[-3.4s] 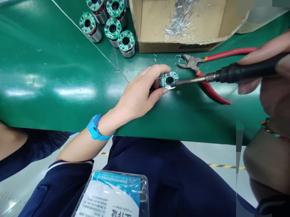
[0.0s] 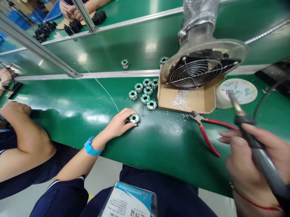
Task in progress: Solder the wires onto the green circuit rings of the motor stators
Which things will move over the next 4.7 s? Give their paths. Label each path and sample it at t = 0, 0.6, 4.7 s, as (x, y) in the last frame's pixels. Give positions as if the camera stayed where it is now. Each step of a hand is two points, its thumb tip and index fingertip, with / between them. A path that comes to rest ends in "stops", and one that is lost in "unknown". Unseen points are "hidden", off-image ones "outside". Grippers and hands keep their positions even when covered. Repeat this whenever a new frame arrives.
soldering iron: (254, 145) (228, 147) (239, 132)
stator with green circuit ring: (134, 119) (183, 145) (181, 129)
solder wire: (106, 92) (106, 92) (137, 100)
left hand: (136, 124)/(138, 115) (191, 162)/(190, 141) (176, 133)/(184, 126)
right hand: (221, 137)/(229, 122) (190, 139)/(192, 119) (207, 141)/(231, 115)

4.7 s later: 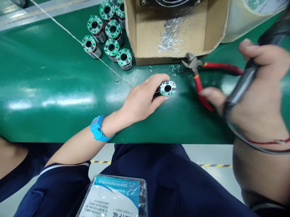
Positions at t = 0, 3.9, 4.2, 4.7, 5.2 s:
soldering iron: (251, 69) (229, 92) (218, 87) (231, 93) (215, 98)
red-handled wire cutters: (202, 69) (202, 69) (181, 90) (196, 99) (184, 107)
stator with green circuit ring: (167, 89) (163, 102) (163, 103) (159, 109) (159, 106)
solder wire: (100, 59) (103, 70) (96, 71) (92, 73) (90, 61)
left hand: (161, 96)/(171, 83) (160, 105)/(167, 89) (166, 105)/(166, 90) (166, 111)/(163, 97) (159, 110)/(161, 95)
right hand: (200, 97)/(243, 45) (191, 108)/(216, 74) (181, 107)/(198, 86) (191, 113)/(209, 89) (188, 116)/(190, 100)

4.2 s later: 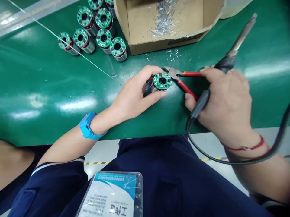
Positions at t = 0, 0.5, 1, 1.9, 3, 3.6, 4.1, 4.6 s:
soldering iron: (222, 68) (239, 71) (220, 79) (239, 52) (247, 40) (208, 63) (172, 64) (230, 95)
red-handled wire cutters: (181, 78) (198, 85) (186, 94) (198, 47) stops
stator with green circuit ring: (161, 83) (158, 91) (158, 89) outside hidden hidden hidden hidden
stator with green circuit ring: hidden hidden hidden outside (161, 85) (162, 90) (158, 76) (157, 76)
solder wire: (88, 60) (84, 63) (81, 50) outside outside outside (74, 63) (95, 26)
left hand: (167, 93)/(166, 78) (167, 99)/(163, 85) (160, 100)/(161, 83) outside (182, 107)/(166, 78) (182, 104)/(161, 86) (140, 86)/(143, 74) (138, 80)/(150, 63)
right hand: (183, 96)/(200, 71) (195, 101)/(212, 70) (192, 104)/(193, 86) (217, 47)/(225, 27) (177, 70)/outside (168, 76)/(173, 45) (161, 84)/(151, 63) (203, 96)/(216, 77)

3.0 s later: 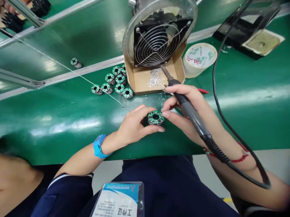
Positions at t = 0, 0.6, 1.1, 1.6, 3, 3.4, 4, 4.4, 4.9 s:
soldering iron: (186, 105) (176, 110) (162, 104) (194, 126) hidden (210, 98) (197, 102) (198, 104) (205, 87)
red-handled wire cutters: (202, 92) (202, 92) (202, 92) (202, 92) (202, 92) (202, 92) (168, 117) (168, 112) (172, 94)
stator with green circuit ring: (155, 118) (156, 121) (154, 110) (153, 110) (155, 111) (152, 111) (151, 114) (148, 111) (94, 48)
solder wire: (88, 81) (88, 81) (98, 100) (114, 89) (117, 111) (111, 106) (113, 107) (106, 99) (13, 49)
left hand: (168, 132)/(158, 113) (170, 130)/(156, 117) (143, 115)/(144, 108) (141, 112)/(149, 103) (154, 117)/(157, 106) (155, 118)/(156, 108) (159, 120)/(153, 111) (155, 116)/(150, 107) (98, 52)/(96, 47)
right hand: (161, 113)/(164, 89) (158, 114)/(158, 101) (157, 114)/(149, 102) (182, 126)/(185, 115) unknown

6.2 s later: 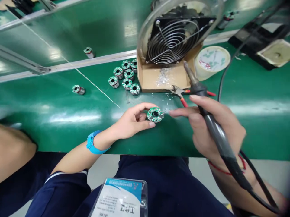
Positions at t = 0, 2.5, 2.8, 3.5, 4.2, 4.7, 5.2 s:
soldering iron: hidden hidden (212, 108) (172, 104) (199, 110) (180, 107) (167, 107)
stator with green circuit ring: (155, 115) (85, 94) (121, 104) (159, 113) (164, 116) (163, 116) (162, 113)
solder wire: (84, 76) (84, 76) (84, 76) (84, 76) (84, 76) (84, 76) (100, 81)
left hand: (157, 126)/(158, 110) (91, 97)/(87, 89) (126, 109)/(125, 99) (151, 116)/(155, 108) (165, 125)/(169, 111) (160, 122)/(163, 113) (149, 125)/(155, 96)

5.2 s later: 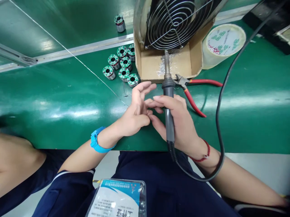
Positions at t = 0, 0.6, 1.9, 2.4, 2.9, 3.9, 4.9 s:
soldering iron: (169, 99) hidden hidden hidden (244, 87) (217, 96) hidden
red-handled wire cutters: (188, 85) (188, 85) (188, 85) (188, 85) (188, 85) (189, 110) (187, 96)
stator with green circuit ring: (163, 107) (162, 103) (163, 102) (164, 102) (164, 102) (165, 105) (42, 46)
solder wire: (93, 72) (96, 70) (109, 72) (114, 76) (108, 73) (108, 77) (9, 50)
left hand: (148, 120)/(155, 87) (147, 106)/(151, 108) (164, 107)/(169, 97) (165, 108)/(169, 97) (160, 111)/(167, 92) (162, 113)/(167, 101) (50, 43)/(36, 36)

